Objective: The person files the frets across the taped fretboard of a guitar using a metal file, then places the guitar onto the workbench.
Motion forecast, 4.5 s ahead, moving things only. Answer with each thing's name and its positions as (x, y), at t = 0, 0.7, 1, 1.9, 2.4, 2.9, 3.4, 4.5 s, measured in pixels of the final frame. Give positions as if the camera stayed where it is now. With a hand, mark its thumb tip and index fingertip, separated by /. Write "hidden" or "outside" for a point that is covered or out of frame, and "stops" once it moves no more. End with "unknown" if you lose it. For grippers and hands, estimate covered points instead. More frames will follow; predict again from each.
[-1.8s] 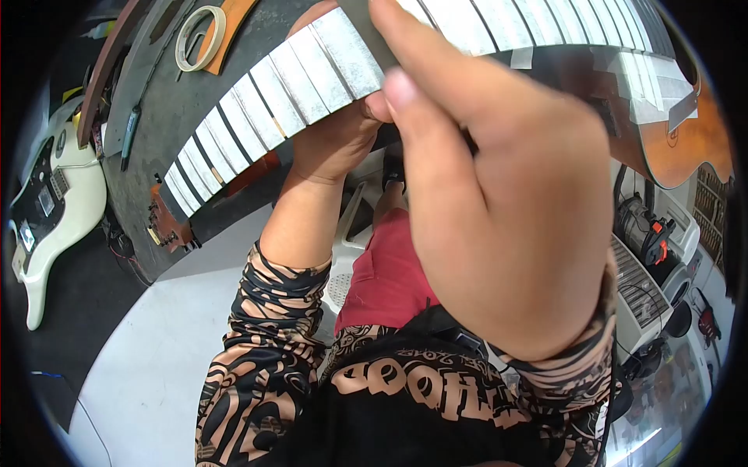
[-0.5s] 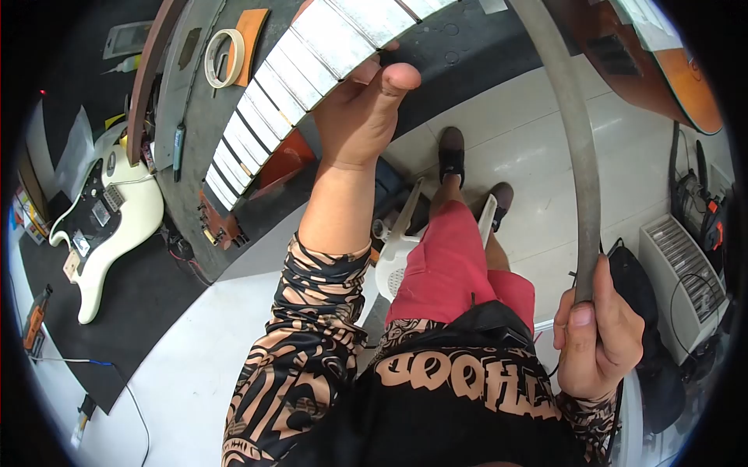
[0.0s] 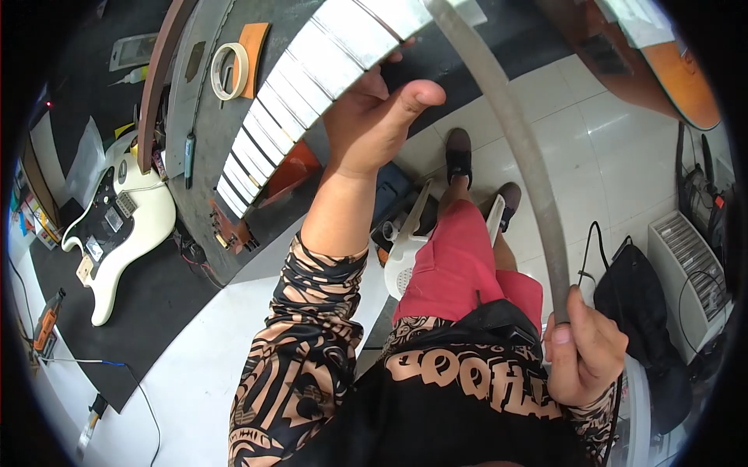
long metal file: (528, 163) (531, 143) (563, 154) (454, 30) (540, 84) (581, 142) (671, 111) hidden
left hand: (436, 99)/(403, 40) (429, 78)/outside (420, 73)/outside (421, 70)/outside (425, 63)/(391, 1) (393, 61)/(434, 24) (403, 64)/(415, 19) (448, 68)/outside
right hand: (554, 331)/(563, 289) (546, 332)/(547, 301) (559, 331)/(555, 304) (527, 193)/(485, 99) (559, 279)/(546, 232) (556, 312)/(555, 282) (574, 336)/(709, 245) unknown

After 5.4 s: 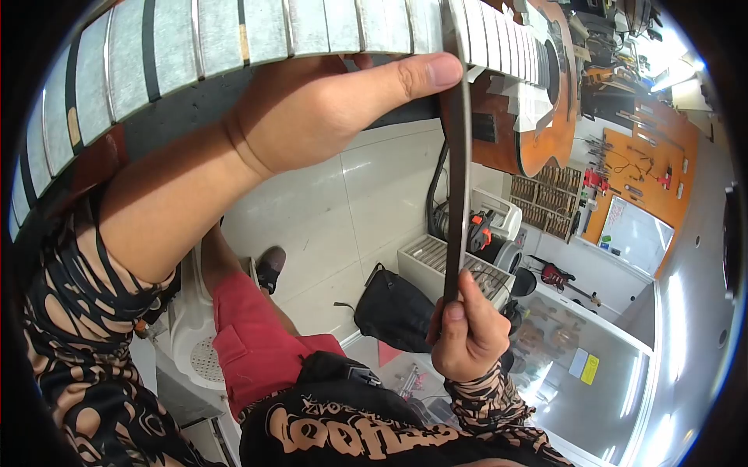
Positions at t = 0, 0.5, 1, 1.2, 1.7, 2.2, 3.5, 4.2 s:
long metal file: (459, 158) (457, 116) (451, 155) (466, 73) (475, 161) (415, 165) (454, 62) (423, 137)
left hand: (455, 79)/(450, 69) (451, 74)/(449, 63) (453, 77)/(447, 64) (446, 78)/(447, 65) (432, 63)/(441, 48) (466, 66)/outside (456, 76)/outside (448, 87)/outside
right hand: (457, 303)/(464, 264) (452, 243)/(462, 182) (428, 290)/(439, 247) (482, 143)/(479, 75) (498, 270)/(489, 214) (445, 333)/(455, 294) (475, 219)/(492, 140) (443, 309)/(457, 264)

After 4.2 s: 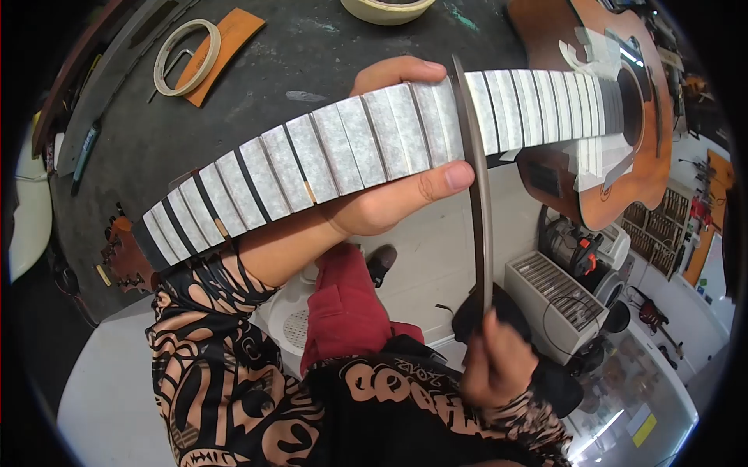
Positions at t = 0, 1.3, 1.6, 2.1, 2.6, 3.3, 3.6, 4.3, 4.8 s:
long metal file: (480, 193) (505, 213) (486, 134) (522, 221) (504, 230) (499, 183) (482, 134) (495, 146) (462, 235)
left hand: (462, 179)/(424, 60) (459, 184)/(451, 94) (458, 189)/(468, 130) (452, 169)/(466, 159) (459, 168)/(487, 146) (454, 173)/(440, 75) (452, 168)/(431, 59) (454, 181)/(419, 59) (456, 188)/(398, 53)
right hand: (475, 338)/(483, 308) (478, 339)/(484, 305) (493, 225)/(508, 161) (492, 343)/(500, 312) (480, 351)/(486, 325) (487, 324)/(497, 283) (498, 272)/(499, 216) (500, 249)/(506, 181) (468, 365)/(478, 326)

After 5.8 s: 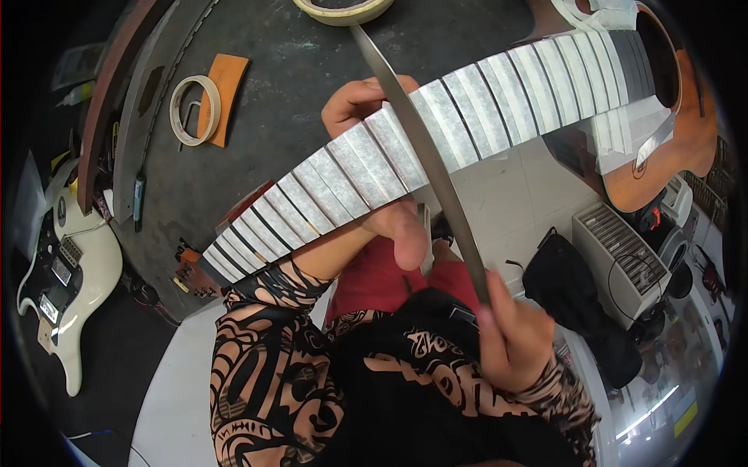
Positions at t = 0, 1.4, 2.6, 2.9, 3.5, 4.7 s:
long metal file: (436, 169) (389, 65) (475, 194) (478, 212) (441, 155) (471, 193)
left hand: (411, 286)/(370, 78) (424, 103)/(400, 86) (547, 186)/(542, 183) (605, 189)/(635, 218) (600, 166)/(615, 191) (599, 160)/(620, 193)
right hand: (482, 308)/(485, 263) (451, 192)/(434, 108) (498, 319)/(503, 279) (497, 336)/(503, 303) (479, 289)/(481, 232) (493, 336)/(500, 298)

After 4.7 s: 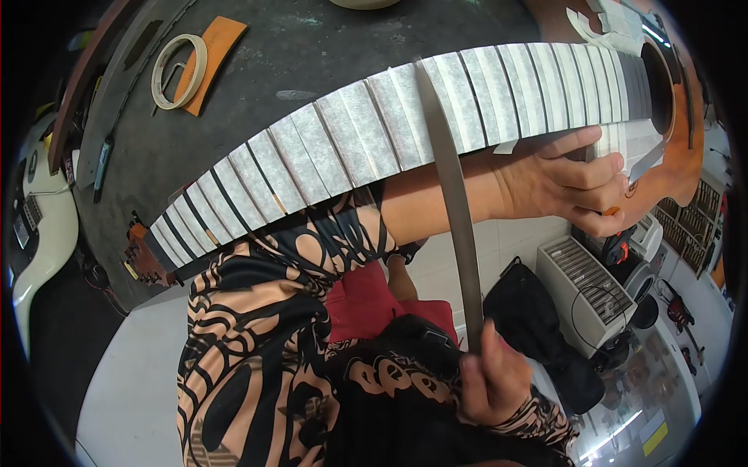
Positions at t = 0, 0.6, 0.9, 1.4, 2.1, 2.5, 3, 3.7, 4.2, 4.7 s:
long metal file: (456, 198) (450, 225) (420, 97) (429, 154) (484, 212) (457, 230) (433, 224) (443, 226) (441, 202) (439, 174)
left hand: (588, 179)/(609, 210) (590, 185)/(609, 210) (581, 169)/(603, 206) (589, 186)/(605, 213) (585, 170)/(599, 205) (588, 184)/(614, 199) (575, 169)/(595, 204) (590, 185)/(606, 210) stops
right hand: (468, 355)/(482, 312) (465, 364)/(477, 325) (454, 246)/(458, 148) (456, 302)/(466, 241) (503, 357)/(505, 289) (481, 362)/(488, 328) (469, 372)/(471, 355) (457, 361)/(466, 345) (468, 349)/(475, 330) (466, 345)/(475, 325)

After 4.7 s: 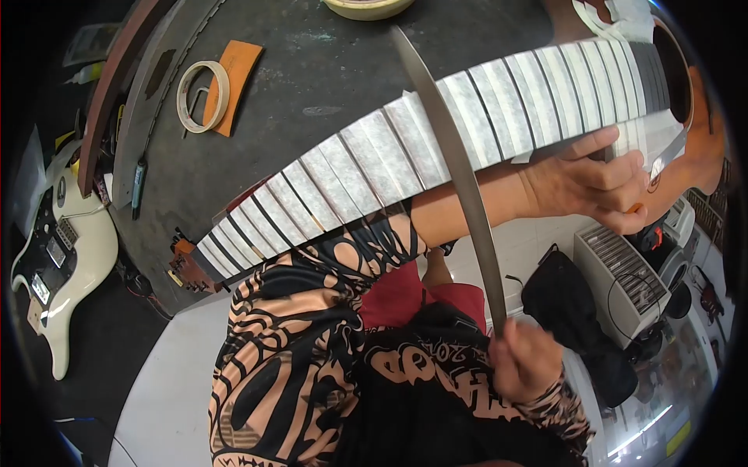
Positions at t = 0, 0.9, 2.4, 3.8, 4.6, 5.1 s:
long metal file: (463, 175) (442, 114) (445, 225) (435, 124) (495, 229) (534, 161)
left hand: (616, 176)/(631, 210) (616, 174)/(633, 205) (613, 193)/(623, 210) (619, 183)/(631, 209) (609, 170)/(631, 201) (603, 163)/(629, 199)
right hand: (494, 338)/(500, 320) (503, 276)/(494, 221) (508, 349)/(512, 328) (496, 294)/(490, 246) (495, 350)/(498, 335) (519, 305)/(527, 260)

